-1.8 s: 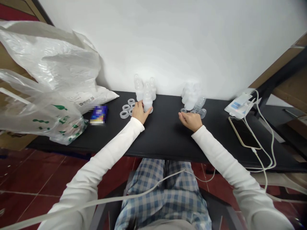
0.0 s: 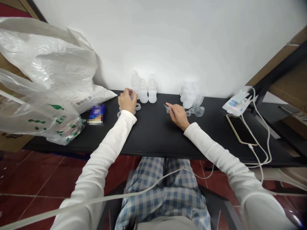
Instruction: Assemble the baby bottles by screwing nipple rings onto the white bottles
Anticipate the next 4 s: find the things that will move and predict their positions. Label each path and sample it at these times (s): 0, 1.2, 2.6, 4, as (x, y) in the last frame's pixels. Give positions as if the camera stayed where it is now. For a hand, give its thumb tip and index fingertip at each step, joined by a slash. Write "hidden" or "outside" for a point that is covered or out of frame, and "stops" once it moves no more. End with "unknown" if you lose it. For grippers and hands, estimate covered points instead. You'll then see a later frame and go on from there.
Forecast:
translucent screw ring: (131, 95) (167, 107) stops
left hand: (134, 93)/(133, 93) (168, 105)/(164, 107) (166, 109)/(162, 107) (168, 112)/(164, 109)
right hand: (170, 109)/(166, 103) (169, 106)/(171, 105) (166, 108)/(167, 106) (165, 109)/(169, 109)

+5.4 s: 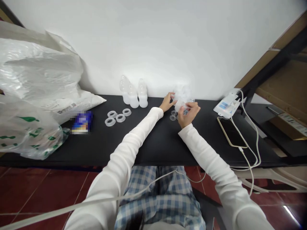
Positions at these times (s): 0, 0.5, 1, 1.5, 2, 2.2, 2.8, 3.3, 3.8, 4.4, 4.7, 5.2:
white baby bottle body: (177, 98) (166, 101) (146, 111) (147, 116) (146, 115) (146, 115) (147, 116) (148, 116) (153, 117) (154, 116) (151, 112) (151, 111)
translucent screw ring: (185, 109) (178, 107) (159, 110) (159, 114) (158, 113) (158, 113) (158, 114) (159, 116) (163, 115) (165, 116) (162, 111) (162, 110)
clear silicone nipple: (187, 109) (179, 108) (163, 110) (162, 114) (162, 113) (162, 113) (163, 114) (163, 115) (165, 114) (166, 112) stops
clear plastic bottle cap: hidden hidden hidden hidden hidden hidden hidden hidden hidden hidden (190, 101) (199, 100)
left hand: (176, 103)/(175, 95) (167, 106)/(161, 101) (146, 111)/(146, 107) (147, 108)/(147, 112) (146, 105)/(146, 111) (146, 105)/(145, 111) (148, 106)/(147, 111) (148, 110)/(147, 110) (152, 120)/(156, 112) (151, 116)/(156, 116) (148, 114)/(154, 110) (149, 114)/(153, 108)
right hand: (180, 105)/(182, 104) (172, 106)/(176, 104) (162, 113)/(163, 108) (164, 115)/(160, 117) (161, 115)/(158, 114) (161, 115)/(158, 112) (161, 113)/(160, 111) (158, 118)/(159, 114) (162, 112)/(165, 118) (165, 111)/(165, 118) (187, 100)/(190, 93) (196, 98)/(200, 91)

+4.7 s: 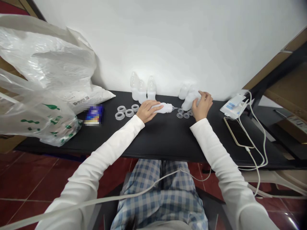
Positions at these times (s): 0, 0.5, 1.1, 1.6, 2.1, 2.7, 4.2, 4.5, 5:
white baby bottle body: (161, 108) (160, 108) (159, 111) (160, 117) (163, 115) (145, 96) (131, 97) stops
translucent screw ring: (170, 108) (170, 108) (169, 110) (170, 115) (172, 113) (150, 89) (129, 89) stops
translucent screw ring: (135, 107) (135, 107) (135, 107) (135, 107) (135, 107) hidden hidden (160, 115) (160, 110)
clear silicone nipple: (180, 116) (180, 116) hidden hidden hidden hidden (171, 112) (170, 112) (166, 114)
clear plastic bottle cap: (198, 100) (207, 99) (178, 110) (175, 113) (175, 113) (153, 84) (128, 84) stops
left hand: (156, 111)/(162, 107) (157, 111)/(162, 105) (162, 116)/(162, 106) (166, 110)/(166, 117) (167, 120)/(166, 110) (149, 100)/(141, 89) (153, 112)/(152, 109) (161, 118)/(163, 111) (158, 105)/(158, 109)
right hand: (195, 99)/(198, 92) (204, 97)/(208, 91) (179, 108)/(179, 105) (182, 109)/(177, 109) (180, 107)/(176, 110) (175, 107)/(172, 104) (170, 113)/(167, 110) (170, 112)/(169, 111) (167, 112)/(168, 111)

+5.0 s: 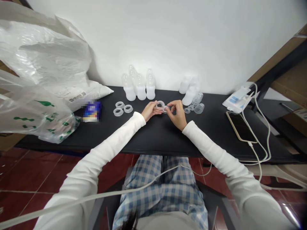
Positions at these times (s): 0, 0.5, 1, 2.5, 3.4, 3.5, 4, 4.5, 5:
translucent screw ring: (160, 105) (167, 109) (166, 109) (164, 109) (164, 109) (164, 109) (165, 110) (164, 108) (180, 100)
clear silicone nipple: (166, 109) (167, 110) (166, 110) (164, 109) (164, 110) (164, 110) (165, 110) (166, 108) (183, 101)
left hand: (158, 100)/(158, 104) (166, 106)/(166, 106) (167, 109)/(164, 107) (166, 110)/(163, 106) (165, 112)/(159, 108) (165, 112)/(160, 107) (167, 110)/(161, 109) (163, 110)/(163, 105) (170, 104)/(171, 98)
right hand: (167, 107)/(168, 106) (167, 108)/(170, 105) (166, 109)/(168, 107) (164, 109)/(167, 108) (163, 109)/(169, 109) (163, 109)/(169, 109) (163, 109)/(169, 109) (167, 105)/(167, 105) (180, 96)/(185, 98)

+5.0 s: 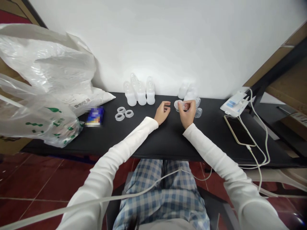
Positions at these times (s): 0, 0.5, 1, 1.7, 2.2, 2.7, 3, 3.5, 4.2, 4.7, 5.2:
white baby bottle body: (189, 97) (190, 98) (163, 104) (161, 109) (161, 109) (160, 108) (161, 109) (161, 110) (162, 109) (158, 105) (159, 105)
translucent screw ring: (178, 105) (203, 98) (176, 103) (171, 109) (170, 110) (170, 108) (170, 110) (170, 111) (171, 110) (167, 105) (167, 105)
clear silicone nipple: (182, 105) (205, 100) (180, 103) (174, 109) (174, 111) (173, 109) (174, 111) (174, 112) (173, 109) (172, 106) (171, 104)
clear plastic bottle cap: hidden hidden hidden hidden hidden hidden hidden hidden hidden (194, 105) (178, 104)
left hand: (169, 108)/(170, 103) (192, 103)/(187, 97) (162, 108)/(160, 98) (160, 111)/(164, 102) (160, 111)/(165, 103) (159, 111)/(163, 102) (160, 111)/(165, 104) (160, 111)/(165, 104) (158, 108)/(166, 105) (156, 107)/(161, 100) (160, 109)/(160, 100)
right hand: (179, 102)/(183, 103) (201, 95)/(205, 96) (177, 105)/(178, 101) (173, 110)/(170, 112) (174, 108)/(172, 101) (169, 113)/(169, 106) (171, 110)/(171, 108) (168, 114)/(170, 111) (171, 108)/(170, 113) (194, 100)/(194, 98) (180, 102)/(180, 99)

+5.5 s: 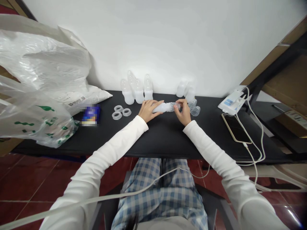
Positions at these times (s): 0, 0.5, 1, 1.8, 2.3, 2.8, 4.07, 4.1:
white baby bottle body: (160, 107) (162, 112) (161, 104) (162, 92) (162, 93) (157, 91) stops
translucent screw ring: (169, 107) (171, 111) (168, 99) (163, 85) (163, 85) (157, 83) stops
translucent screw ring: (127, 112) (127, 112) (127, 112) (127, 112) (127, 112) (127, 112) (164, 104) (163, 104)
clear plastic bottle cap: (177, 107) (175, 110) (172, 96) (163, 81) (163, 80) (158, 79) stops
left hand: (162, 112)/(162, 101) (166, 118)/(166, 106) (164, 107)/(160, 99) (165, 96)/(158, 95) (168, 104)/(168, 99) (167, 105)/(165, 98) (161, 101)/(159, 102) (160, 101)/(159, 102)
right hand: (174, 105)/(175, 102) (173, 106)/(174, 109) (181, 100)/(176, 102) (174, 109)/(174, 106) (176, 108)/(175, 104) (176, 103)/(174, 100) (174, 103)/(174, 102) (173, 104)/(174, 102)

